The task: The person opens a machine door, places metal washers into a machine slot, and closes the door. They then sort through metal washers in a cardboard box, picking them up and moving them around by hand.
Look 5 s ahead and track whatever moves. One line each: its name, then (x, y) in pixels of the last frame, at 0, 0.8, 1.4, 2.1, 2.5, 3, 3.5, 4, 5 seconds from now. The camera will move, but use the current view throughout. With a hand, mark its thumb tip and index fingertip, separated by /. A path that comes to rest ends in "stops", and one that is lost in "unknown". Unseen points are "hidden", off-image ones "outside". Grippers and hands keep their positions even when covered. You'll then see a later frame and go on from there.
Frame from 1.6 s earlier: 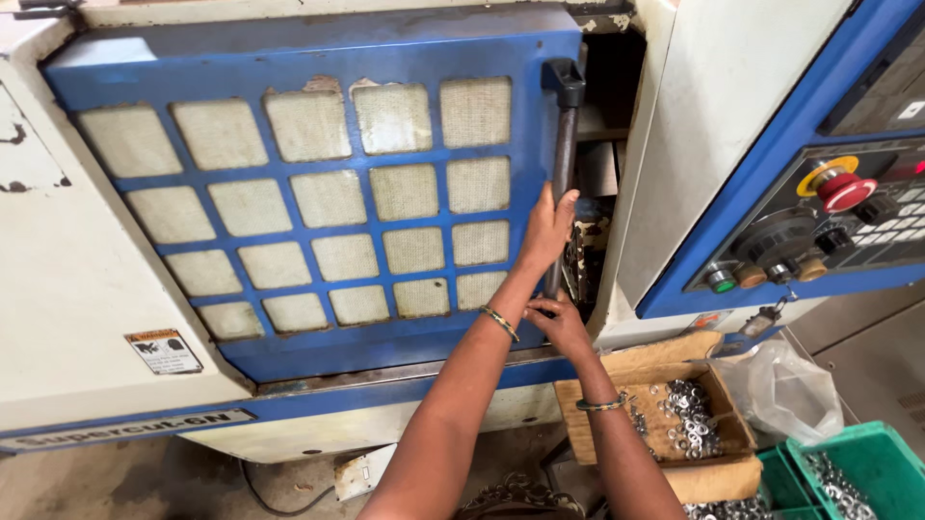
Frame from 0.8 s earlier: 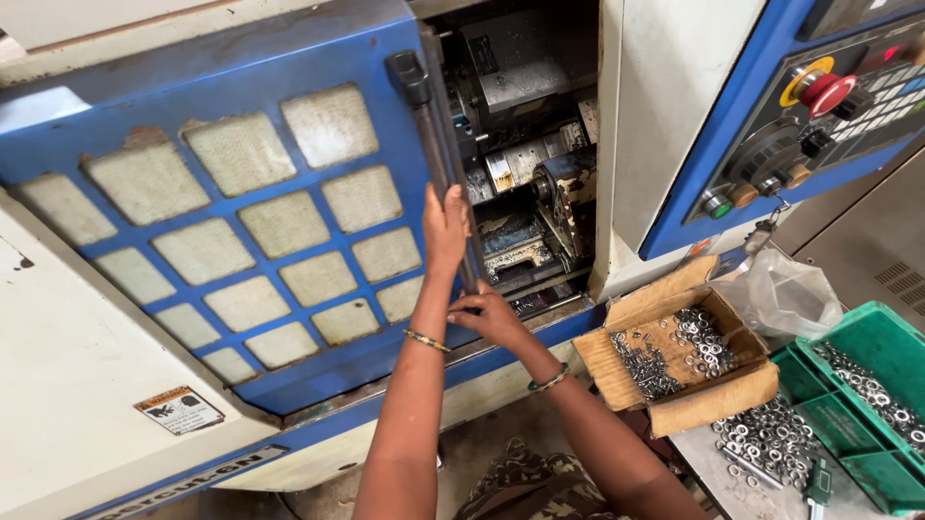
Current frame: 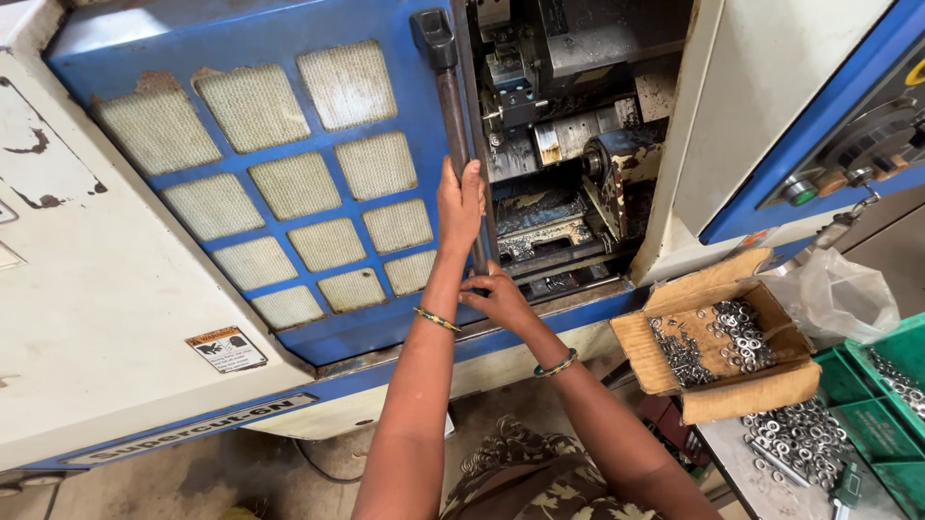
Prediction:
blue sliding machine door: (217, 209) (214, 204) (201, 203) (281, 174) (341, 184) (249, 179) (210, 219) (198, 205) (208, 203)
left hand: (475, 164)/(475, 166) (475, 162)/(476, 166) (463, 157)/(459, 164) (539, 136)/(530, 141) (598, 131)/(585, 136) (508, 141)/(501, 146) (292, 200)/(285, 203) (211, 216)/(189, 214) (199, 209)/(168, 216)
right hand: (461, 300)/(462, 289) (457, 296)/(460, 285) (457, 298)/(453, 284) (513, 276)/(510, 263) (560, 267)/(560, 254) (490, 278)/(485, 261) (396, 299)/(393, 299) (405, 292)/(403, 298) (386, 198)/(384, 202)

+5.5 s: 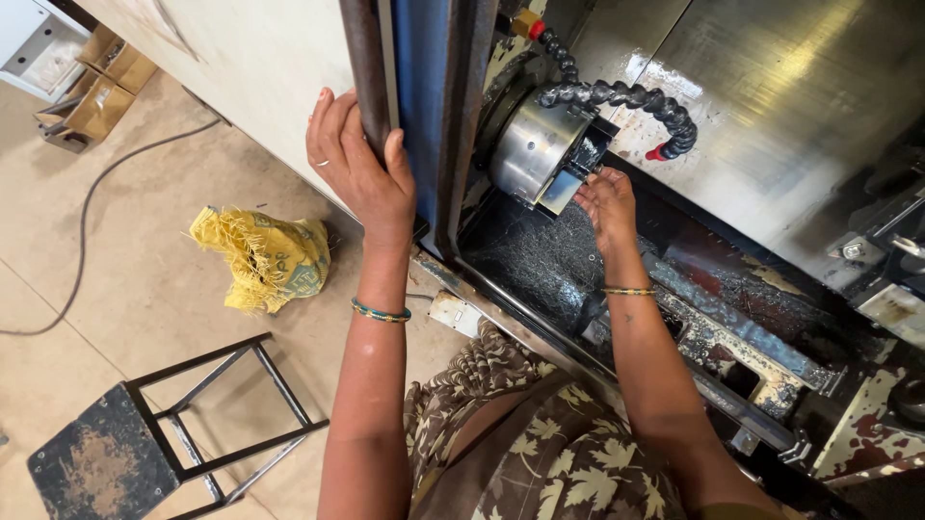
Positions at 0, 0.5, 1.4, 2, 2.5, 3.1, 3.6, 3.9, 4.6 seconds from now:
small metal washer blank: hidden (600, 202) (596, 183) (594, 177) (593, 174) (595, 172) (592, 172) (595, 177) hidden
shiny machined metal washer: (591, 176) (606, 179) (615, 200) (617, 198) hidden hidden hidden hidden hidden
left hand: (400, 126)/(364, 99) (402, 127)/(366, 101) (396, 129)/(362, 103) (397, 126)/(363, 102) (393, 122)/(361, 100) (390, 115)/(355, 92) (387, 118)/(353, 93) (392, 124)/(358, 97) (379, 111)/(317, 75)
right hand: (592, 177)/(600, 174) (611, 181)/(608, 184) (594, 184)/(594, 185) (591, 185)/(599, 177) (593, 187)/(593, 174) (586, 202)/(596, 171) (584, 206)/(594, 176) (583, 209)/(593, 178) (615, 169)/(608, 154)

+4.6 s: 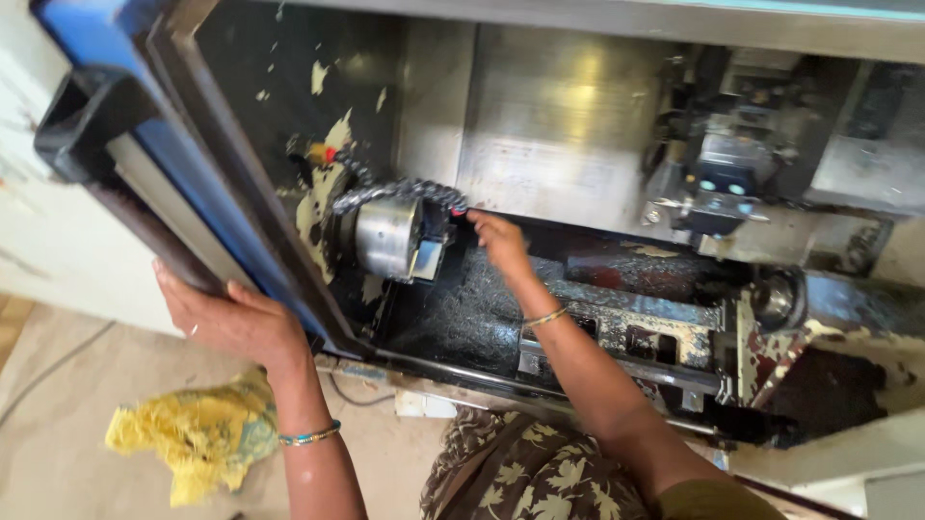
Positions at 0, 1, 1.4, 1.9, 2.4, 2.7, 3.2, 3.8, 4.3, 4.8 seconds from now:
blue sliding machine door: (181, 188) (181, 188) (181, 188) (185, 158) (217, 171) (201, 186) (460, 188) (533, 213) (501, 245) (500, 246)
left hand: (228, 277)/(162, 271) (278, 293)/(285, 277) (276, 294)/(280, 282) (220, 276)/(171, 252) (283, 288)/(239, 258) (325, 304)/(285, 267) (530, 324)/(499, 258) (697, 360)/(690, 294) (808, 400)/(803, 334) (820, 424)/(810, 373)
right hand: (480, 226)/(470, 216) (669, 27)/(657, 32) (594, 53)/(593, 51) (557, 152)/(558, 129) (582, 240)/(581, 228) (560, 265)/(559, 250) (718, 369)/(724, 339) outside outside outside

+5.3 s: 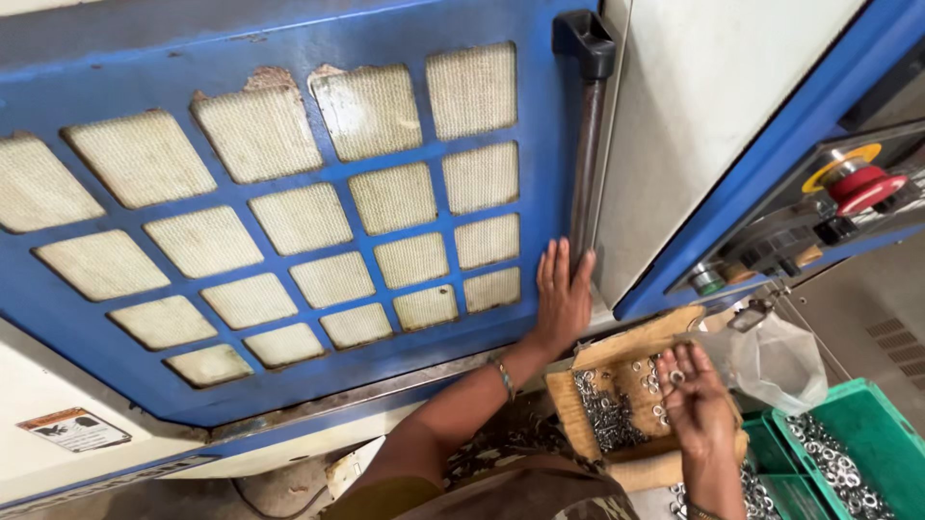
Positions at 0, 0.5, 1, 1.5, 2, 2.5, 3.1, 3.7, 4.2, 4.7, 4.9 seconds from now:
blue sliding machine door: (301, 221) (408, 203) stops
shiny machined metal washer: (676, 377) (670, 406) (676, 414) (702, 409) (709, 424) (717, 446) (917, 492) hidden hidden hidden hidden
thin metal ring washer: (659, 413) hidden hidden hidden (687, 420) hidden hidden (615, 403) hidden hidden hidden
left hand: (585, 284)/(590, 255) (653, 410)/(660, 398) (674, 421)/(674, 413) (693, 401)/(699, 416) (695, 411)/(704, 431) (704, 430)/(711, 443) (649, 392)/(634, 398) (611, 401)/(619, 394) (605, 392)/(610, 392) (617, 387)/(621, 388) (624, 386)/(630, 384)
right hand: (680, 379)/(685, 343) (699, 393)/(692, 378) (686, 422)/(697, 404) (707, 418)/(727, 409) (713, 441)/(734, 427) (716, 452)/(733, 446) (911, 491)/outside (809, 474)/(790, 477) (649, 424)/(650, 415) (629, 437)/(627, 424) (628, 439)/(624, 426)

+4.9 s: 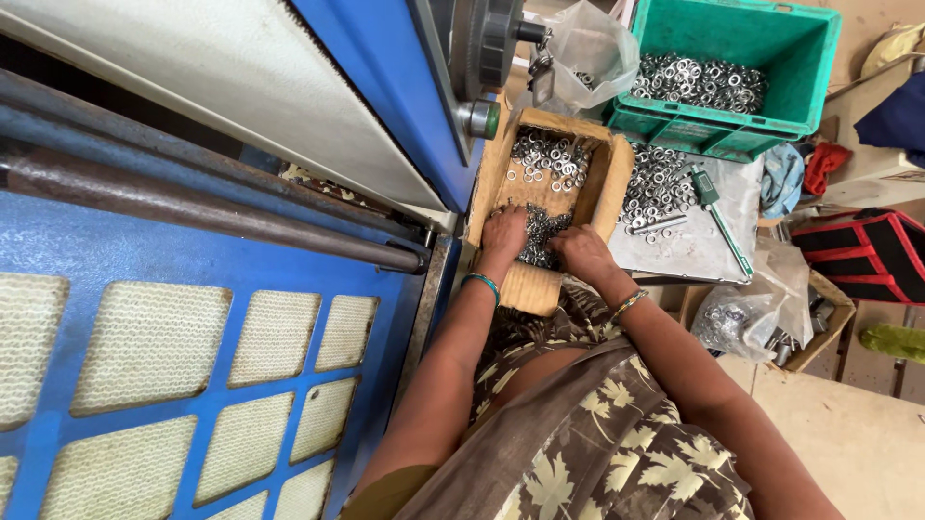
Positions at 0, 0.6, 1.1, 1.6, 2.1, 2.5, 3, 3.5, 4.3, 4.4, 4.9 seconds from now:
small bunch of metal washers: hidden hidden hidden (536, 221) (571, 231) (570, 231) hidden hidden hidden hidden hidden
left hand: (519, 219)/(521, 213) (517, 213)/(520, 209) (516, 211)/(521, 211) (519, 216)/(523, 214) (522, 224)/(526, 224) (524, 221)/(527, 220) (519, 200)/(521, 197) (512, 223)/(513, 226) (526, 206)/(524, 214) (513, 199)/(518, 210) (532, 211)/(531, 214)
right hand: (560, 254)/(550, 249) (554, 248)/(543, 251) (529, 245)/(527, 224) (534, 225)/(535, 219) (581, 222)/(575, 218) (569, 227)/(563, 221) (553, 246)/(544, 254) (563, 240)/(551, 239) (550, 238)/(539, 240) stops

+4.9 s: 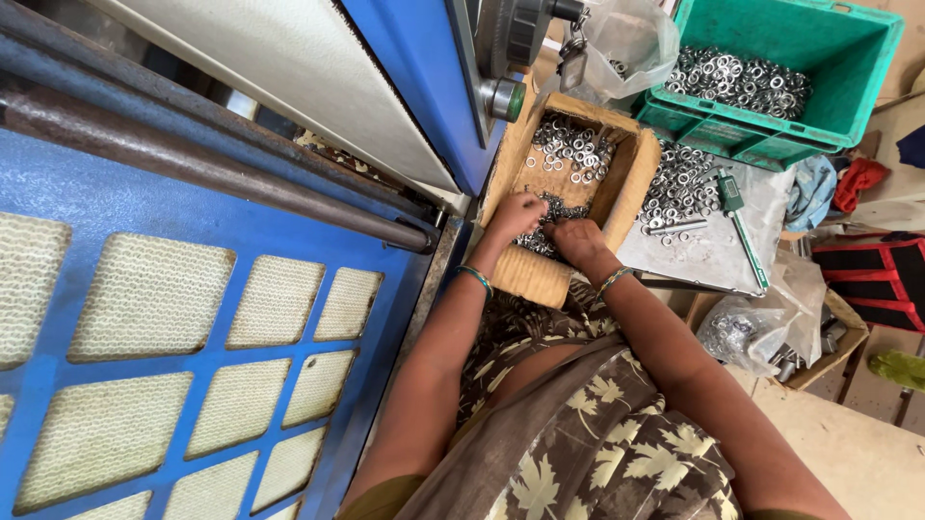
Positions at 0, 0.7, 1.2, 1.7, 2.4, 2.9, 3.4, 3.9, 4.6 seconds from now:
left hand: (547, 206)/(545, 210) (541, 233)/(541, 232) (538, 224)/(537, 225) (549, 205)/(547, 205) (543, 236)/(540, 235) (543, 226)/(540, 223) (541, 204)/(542, 214) (556, 217)/(546, 226) (549, 238)/(550, 239)
right hand: (559, 235)/(551, 233) (553, 223)/(564, 219) (569, 211)/(577, 208) (554, 237)/(554, 235) (590, 204)/(590, 199) (558, 234)/(560, 230) (567, 227)/(564, 225) (556, 224)/(563, 216) (594, 205)/(589, 206)

